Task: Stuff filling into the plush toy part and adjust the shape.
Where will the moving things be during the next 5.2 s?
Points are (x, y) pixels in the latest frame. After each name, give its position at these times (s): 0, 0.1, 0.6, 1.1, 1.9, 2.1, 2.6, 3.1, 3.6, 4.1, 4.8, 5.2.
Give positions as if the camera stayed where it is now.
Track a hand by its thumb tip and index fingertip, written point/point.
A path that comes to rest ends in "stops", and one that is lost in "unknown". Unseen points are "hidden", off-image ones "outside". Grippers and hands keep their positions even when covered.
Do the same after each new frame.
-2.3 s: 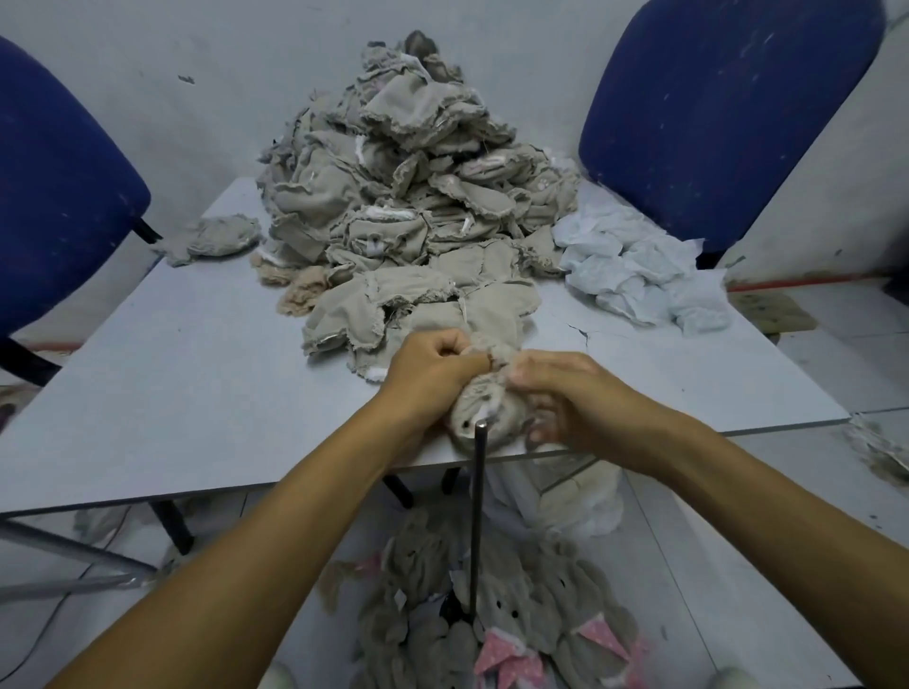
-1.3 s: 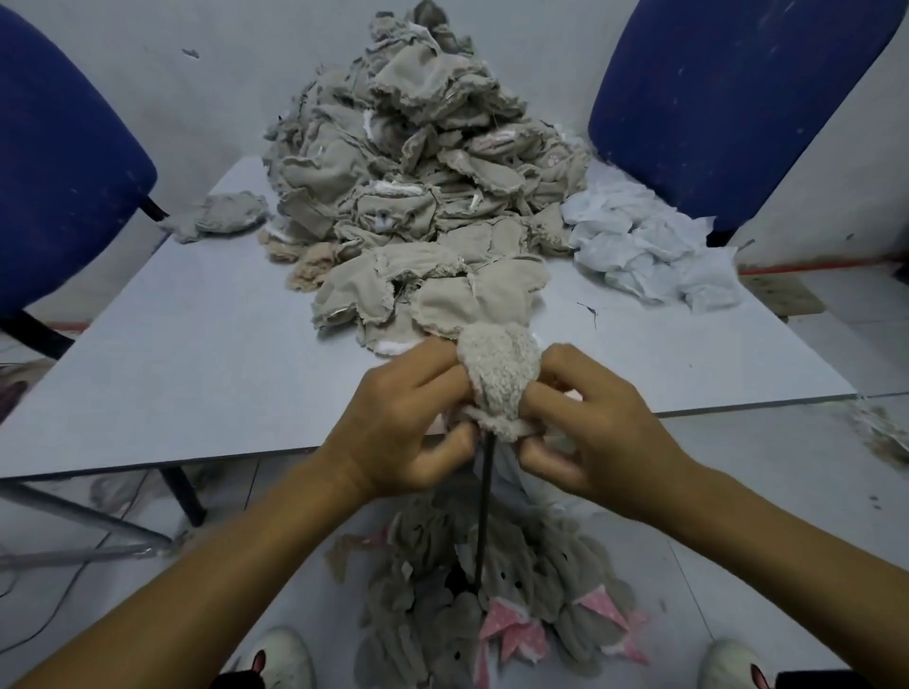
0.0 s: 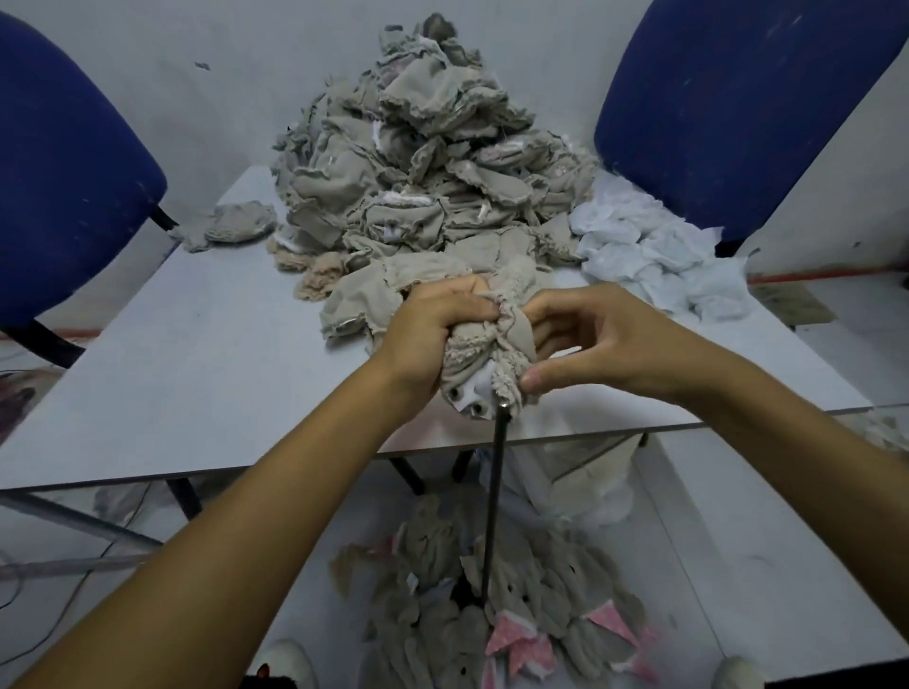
grey plush elephant with pink hat: (490, 348) (497, 348) (544, 325) (519, 346) (521, 344) (517, 354) (513, 352) (507, 348) (503, 348) (496, 338) (498, 342) (498, 349)
left hand: (500, 312)/(479, 319) (505, 315)/(492, 322) (573, 356)/(549, 346) (512, 341)/(504, 347) (502, 339)/(500, 347) (508, 345)/(494, 347) (489, 356)/(493, 358) (507, 353)/(492, 351) (502, 365)/(490, 364) (492, 351)/(486, 349) (493, 363)/(478, 362) (477, 354)/(476, 356)
right hand: (521, 387)/(508, 352) (514, 367)/(522, 353) (563, 334)/(574, 337) (515, 370)/(533, 361) (510, 368)/(522, 363) (505, 360)/(519, 369) (507, 351)/(537, 367) (504, 340)/(498, 365) (501, 351)/(508, 365) (505, 352)/(499, 366) (498, 364)/(509, 381) (481, 368)/(501, 382)

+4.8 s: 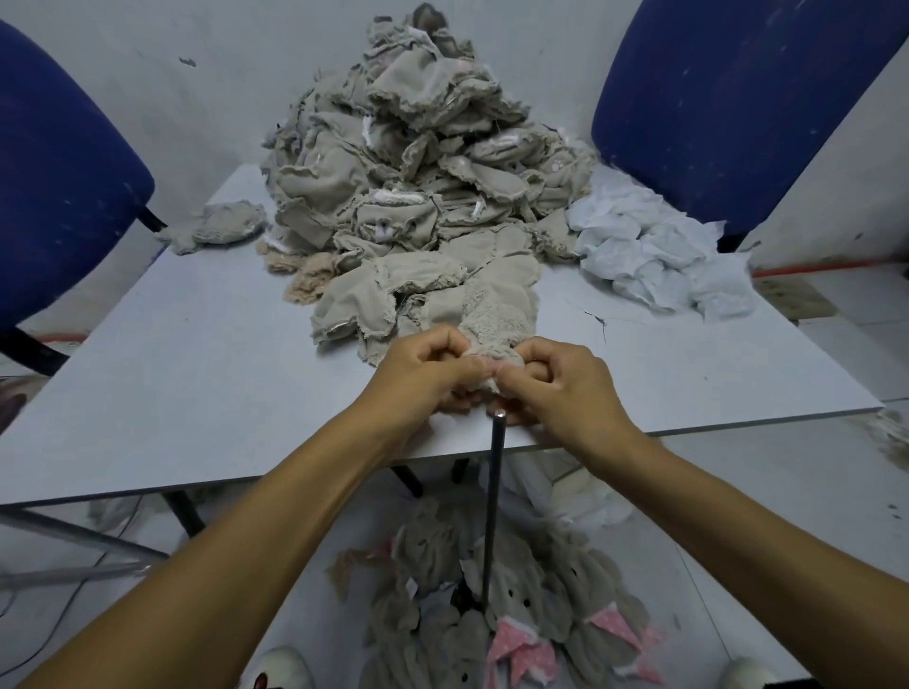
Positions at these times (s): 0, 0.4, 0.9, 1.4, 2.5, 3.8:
grey plush elephant with pink hat: (494, 345) (493, 352) (484, 347) (490, 347) (487, 357) (493, 303)
left hand: (489, 368)/(473, 367) (473, 358)/(470, 361) (489, 376)/(482, 381) (467, 340)/(455, 355) (469, 369)/(486, 353) (434, 299)/(446, 306)
right hand: (494, 369)/(506, 386) (476, 373)/(497, 387) (497, 355)/(501, 379) (488, 368)/(499, 381) (523, 333)/(517, 327) (598, 272)/(606, 265)

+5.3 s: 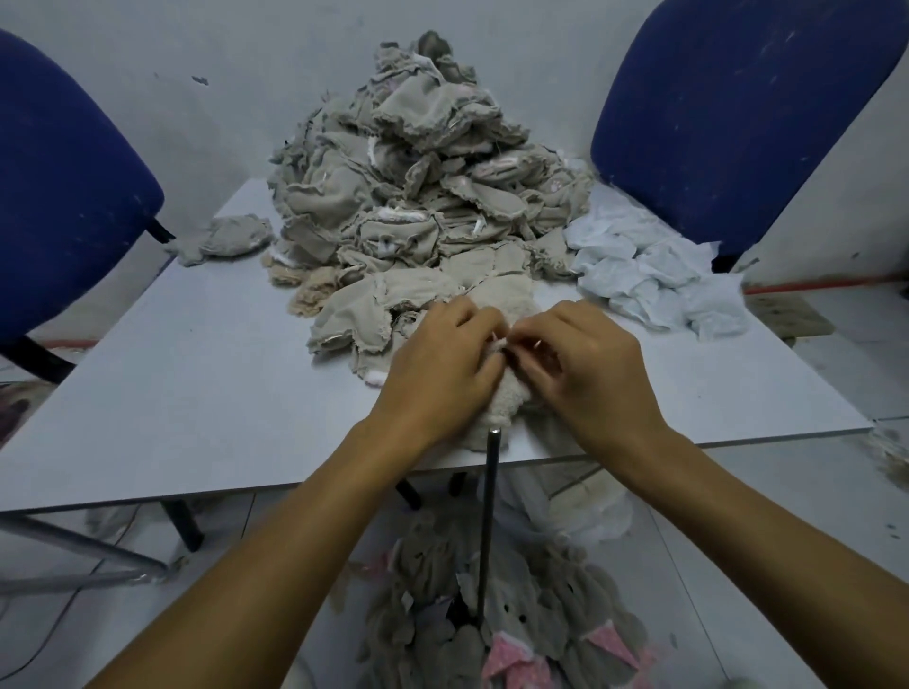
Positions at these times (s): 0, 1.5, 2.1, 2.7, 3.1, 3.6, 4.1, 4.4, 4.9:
grey plush elephant with pink hat: (500, 381) (499, 432) (504, 447) (490, 469) (483, 453) (483, 481) (484, 469) stops
left hand: (499, 347)/(500, 329) (475, 422)/(480, 397) (524, 431)/(479, 426) (486, 473)/(475, 488) (491, 445)/(474, 425) (493, 483)/(472, 483) (500, 496)/(466, 474) (496, 485)/(453, 465) (478, 472)/(447, 448)
right hand: (516, 346)/(516, 334) (485, 473)/(506, 485) (503, 439)/(541, 385) (472, 497)/(488, 462) (522, 448)/(525, 457) (503, 491)/(483, 467) (480, 483)/(498, 414) (491, 449)/(494, 424) (515, 453)/(512, 374)

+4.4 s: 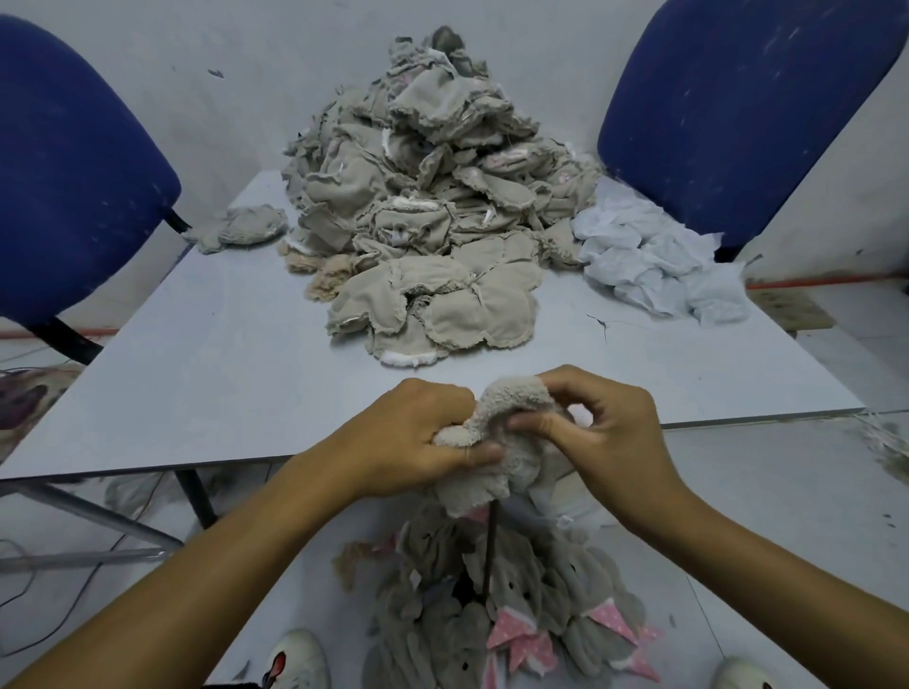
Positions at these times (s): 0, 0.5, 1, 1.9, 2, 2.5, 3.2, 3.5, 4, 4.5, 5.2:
grey plush elephant with pink hat: (497, 440) (494, 439) (494, 448) (480, 422) (476, 425) (491, 460) (495, 318) (511, 384) (561, 362) (569, 363) (513, 386)
small white filling pouch: (717, 293) (717, 293) (717, 293) (717, 293) (717, 293) (717, 293) (717, 293) (717, 293) (729, 277) (726, 274) (551, 342)
left hand: (509, 450)/(466, 436) (492, 438)/(463, 417) (455, 479)/(458, 454) (473, 431)/(476, 398) (462, 448)/(460, 418) (478, 482)/(467, 447) (469, 306)/(477, 289) (506, 334)/(523, 333) (559, 333)/(559, 333) (559, 355)/(567, 339) (506, 345)/(524, 324)
right hand: (504, 417)/(507, 394) (525, 424)/(524, 348) (495, 473)/(501, 408) (525, 432)/(531, 403) (517, 424)/(521, 399) (498, 468)/(510, 450) (525, 277)/(533, 230) (535, 335)/(525, 319) (686, 334)/(693, 285) (655, 311)/(670, 302) (526, 350)/(534, 347)

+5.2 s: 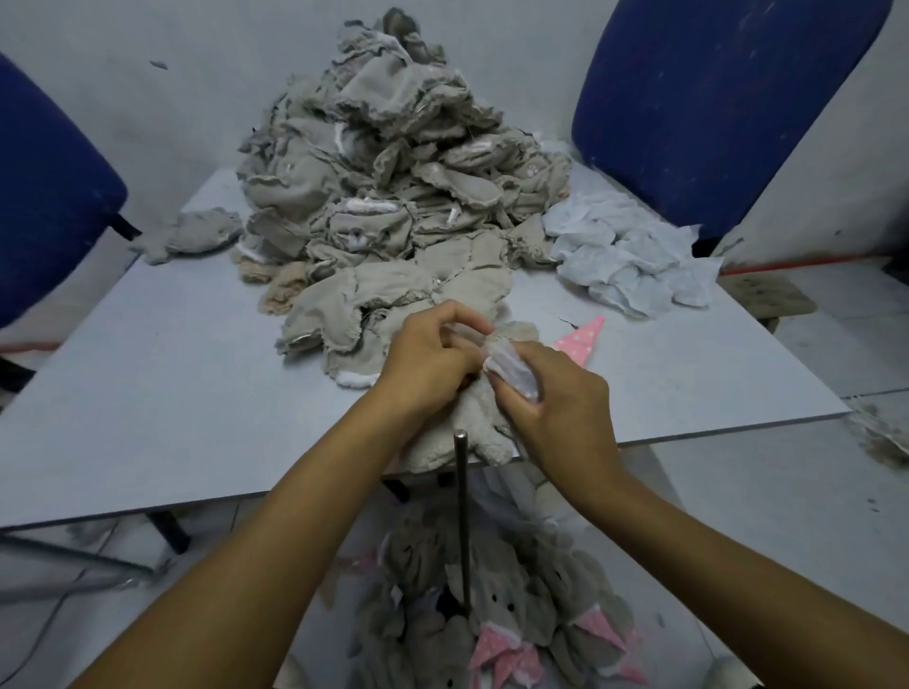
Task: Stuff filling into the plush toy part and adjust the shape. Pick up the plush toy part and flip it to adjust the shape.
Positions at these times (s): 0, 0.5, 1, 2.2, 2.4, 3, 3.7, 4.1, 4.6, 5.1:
grey plush elephant with pink hat: (480, 405) (483, 403) (478, 405) (465, 407) (472, 406) (474, 404) (482, 403) (488, 377) (493, 329) (508, 284)
left hand: (471, 360)/(489, 338) (480, 358)/(492, 352) (473, 352)/(491, 349) (475, 352)/(486, 347) (478, 360)/(490, 352) (470, 348)/(487, 345) (491, 350)/(499, 342) (505, 381)/(485, 294) (495, 296)/(487, 255) (504, 175)/(504, 132)
right hand: (491, 367)/(500, 364) (504, 374)/(504, 377) (492, 376)/(489, 357) (478, 383)/(482, 375) (494, 372)/(503, 358) (494, 410)/(464, 358) (519, 407)/(493, 391) (524, 378)/(541, 339) (513, 292)/(521, 228) (570, 209)/(584, 162)

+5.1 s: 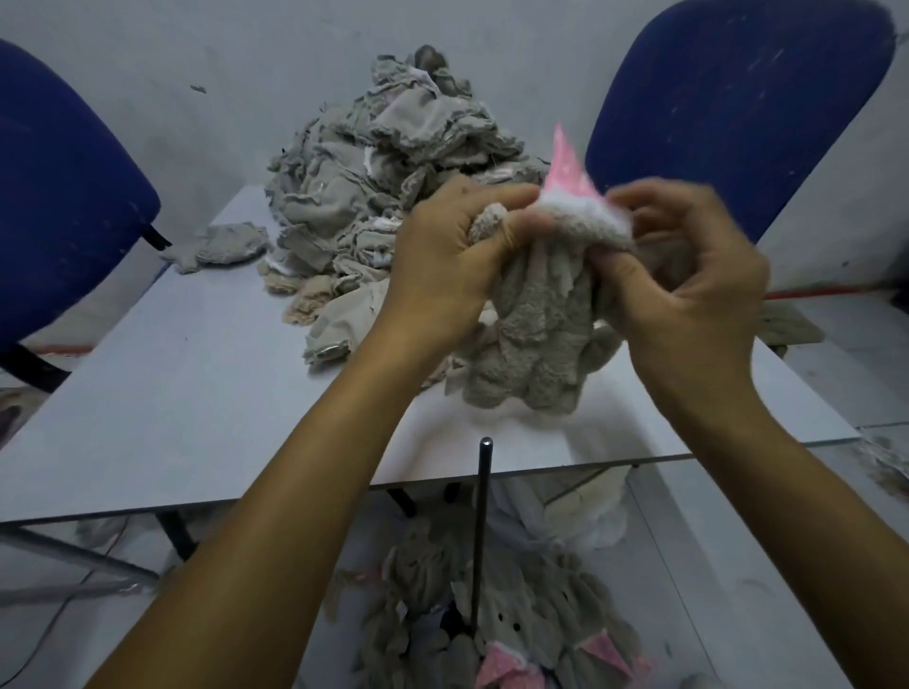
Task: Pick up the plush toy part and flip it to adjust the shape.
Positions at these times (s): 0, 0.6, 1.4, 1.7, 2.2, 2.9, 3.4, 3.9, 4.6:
grey plush elephant with pink hat: (547, 298) (524, 632) stops
inside-out grey plush toy shell: hidden (504, 317) (554, 296) (547, 378) (506, 398) (521, 424) (508, 401) (509, 406) (491, 403)
left hand: (536, 202)/(537, 162) (495, 349)/(502, 326) (528, 309)/(549, 313) (496, 386)/(521, 384) (490, 364)/(506, 348) (531, 388)/(521, 388) (509, 337)/(510, 347) (498, 406)/(492, 378) (475, 406)/(466, 392)
right hand: (596, 234)/(611, 192) (530, 381)/(536, 341) (551, 319)/(545, 286) (595, 290)/(604, 287) (528, 378)/(511, 349) (517, 395)/(530, 386) (515, 390)/(519, 388) (508, 350)/(528, 392) (503, 410)/(505, 392)

